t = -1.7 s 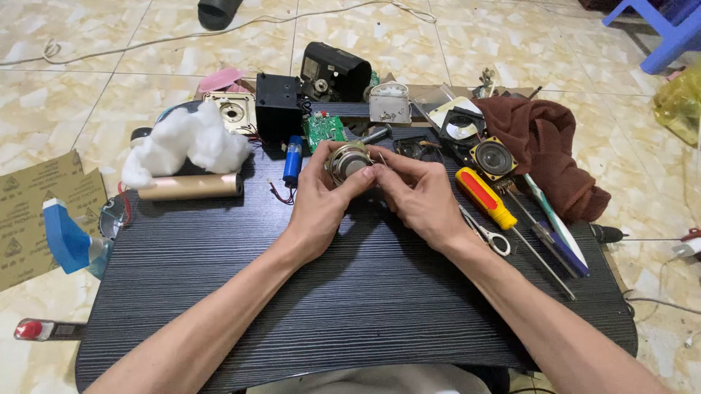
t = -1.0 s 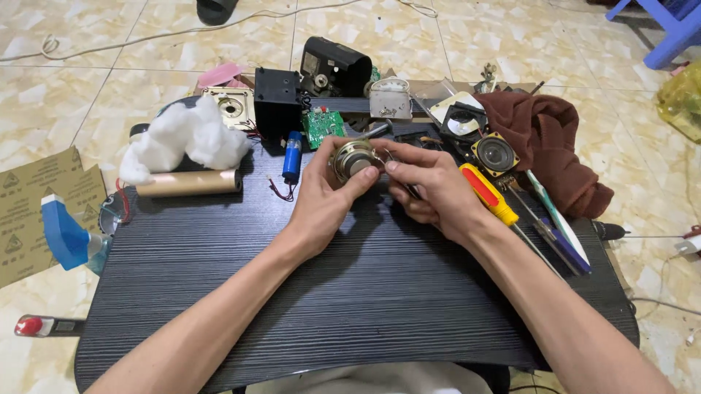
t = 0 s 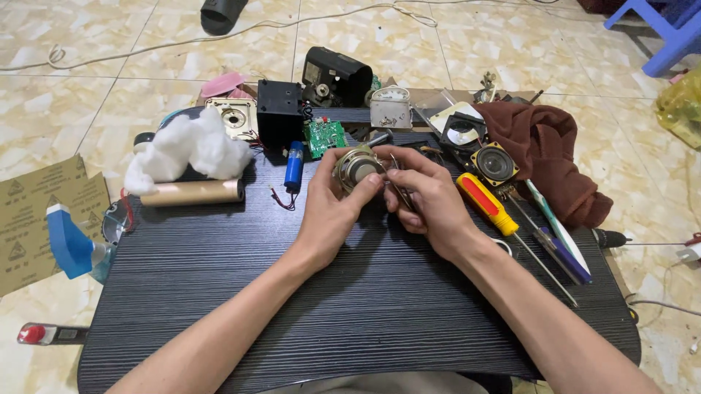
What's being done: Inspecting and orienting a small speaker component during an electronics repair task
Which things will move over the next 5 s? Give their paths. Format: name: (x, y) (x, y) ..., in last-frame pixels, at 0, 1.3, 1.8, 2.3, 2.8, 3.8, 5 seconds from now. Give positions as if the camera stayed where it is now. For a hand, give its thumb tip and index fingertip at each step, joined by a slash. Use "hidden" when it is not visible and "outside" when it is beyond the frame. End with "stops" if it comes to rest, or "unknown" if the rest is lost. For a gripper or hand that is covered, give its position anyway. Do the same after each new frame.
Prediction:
small round metal speaker: (359, 170) (352, 167) (350, 170) (352, 167) (354, 166) (349, 172) (345, 174)
metal tweezers: (400, 184) (392, 169) (393, 172) (390, 167) (387, 165) (387, 173) (386, 175)
left hand: (379, 178)/(364, 152) (370, 172)/(357, 139) (365, 170)/(354, 143) (365, 171)/(349, 139) (366, 172)/(346, 136) (377, 177)/(356, 146) (374, 176)/(355, 158)
right hand: (392, 169)/(380, 146) (383, 177)/(380, 165) (382, 178)/(379, 170) (378, 177)/(376, 162) (378, 173)/(388, 174) (383, 183)/(390, 181) (382, 187)/(387, 182)

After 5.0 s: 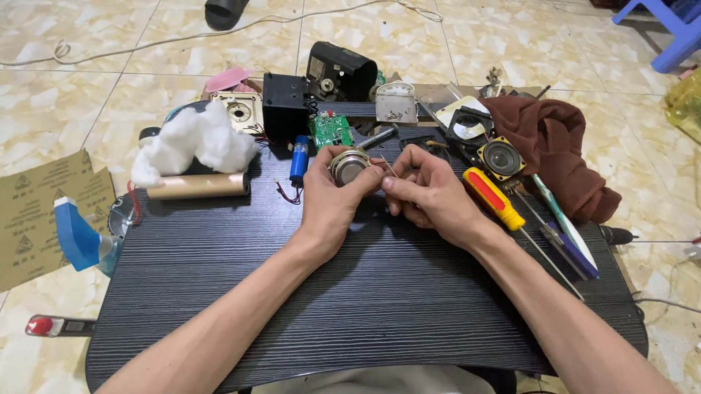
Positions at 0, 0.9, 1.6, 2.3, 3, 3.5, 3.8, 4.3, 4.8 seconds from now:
left hand: (379, 170)/(359, 153) (376, 174)/(353, 155) (376, 172)/(351, 154) (383, 176)/(357, 139) (384, 171)/(359, 140) (383, 171)/(363, 138) (382, 171)/(361, 137) (384, 170)/(363, 133) (380, 174)/(362, 143)

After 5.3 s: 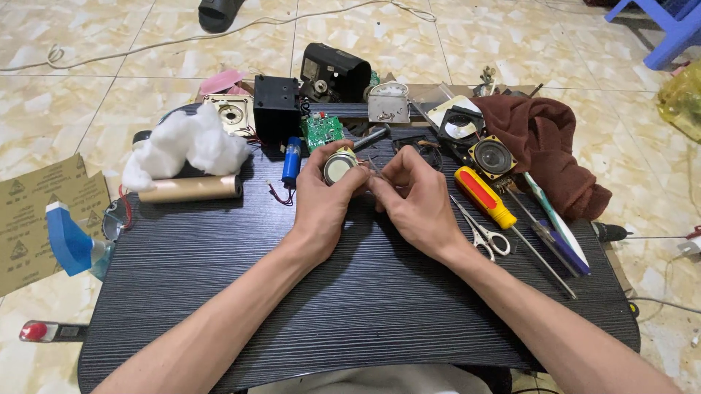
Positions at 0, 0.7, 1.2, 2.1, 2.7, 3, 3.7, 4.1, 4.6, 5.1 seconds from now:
right hand: (368, 179)/(377, 184) (374, 184)/(382, 186) (379, 176)/(388, 178) (374, 178)/(385, 180) (378, 177)/(390, 176) (375, 177)/(388, 179) stops

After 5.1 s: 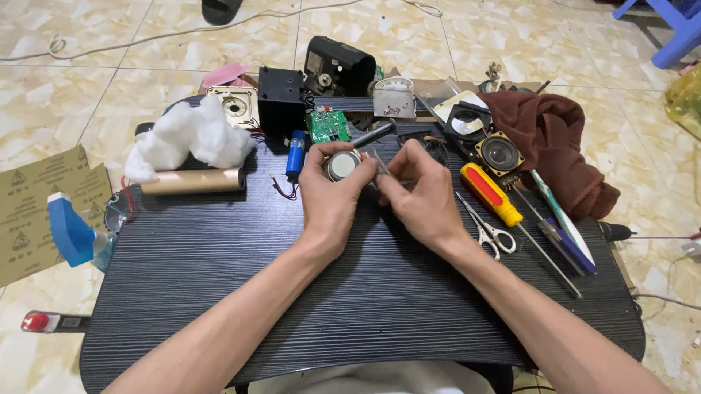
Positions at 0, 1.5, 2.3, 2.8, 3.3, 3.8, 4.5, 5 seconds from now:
small round metal speaker: (343, 164) (353, 157) (357, 154) (362, 154) (366, 154) (364, 152) (357, 159) (360, 164)
metal tweezers: (382, 165) (385, 159) (396, 158) (384, 154) (400, 178) (404, 177) (401, 158) (401, 158)
left hand: (372, 166)/(352, 147) (380, 166)/(357, 145) (381, 165)/(365, 146) (382, 172)/(370, 150) (389, 172)/(376, 151) (383, 164)/(364, 138) (373, 158)/(359, 133) (373, 163)/(364, 143)
right hand: (381, 179)/(387, 180) (377, 169)/(388, 170) (389, 158)/(393, 158) (387, 156)/(376, 173) (391, 149)/(383, 173) (399, 144)/(388, 162) (377, 175)/(377, 159) (386, 170)/(382, 167)

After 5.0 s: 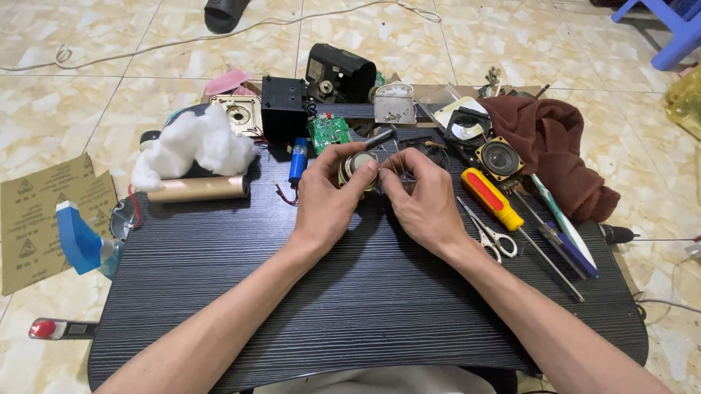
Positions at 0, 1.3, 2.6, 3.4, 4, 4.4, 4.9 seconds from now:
metal tweezers: (400, 163) (419, 157) (409, 159) (401, 167) (392, 159) (393, 155) (399, 176)
left hand: (372, 168)/(364, 149) (352, 149)/(349, 129) (383, 178)/(367, 138) (376, 170)/(362, 126) (375, 172)/(361, 135) stops
right hand: (385, 175)/(382, 173) (396, 165)/(400, 154) (389, 165)/(389, 153) (397, 163)/(386, 137) (385, 164)/(371, 144) (388, 161)/(374, 146) (391, 162)/(375, 138)

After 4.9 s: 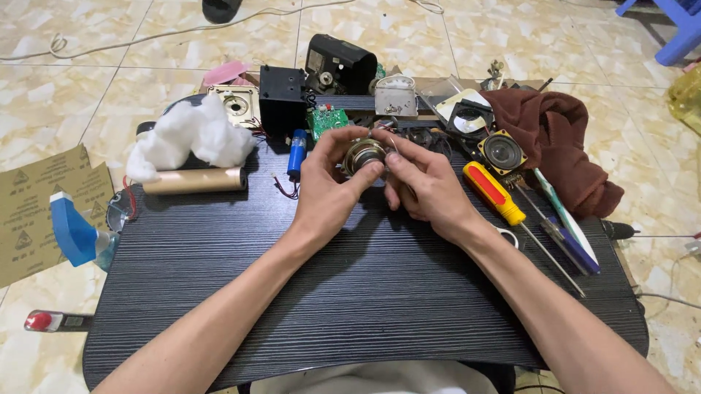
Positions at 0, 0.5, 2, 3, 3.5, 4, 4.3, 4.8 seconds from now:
metal tweezers: (401, 170) (392, 153) (393, 153) (406, 142) (392, 151) (403, 145) (393, 149) (393, 152)
left hand: (380, 165)/(365, 127) (380, 171)/(358, 144) (379, 161)/(362, 146) (375, 154)/(361, 141) (378, 155)/(363, 139) (386, 163)/(367, 141) (382, 159)/(362, 137) (388, 163)/(366, 141)
right hand: (393, 155)/(377, 130) (388, 160)/(385, 142) (388, 161)/(380, 143) (398, 150)/(388, 132) (387, 162)/(379, 140) (397, 153)/(387, 137) (390, 160)/(378, 138) (390, 162)/(378, 140)

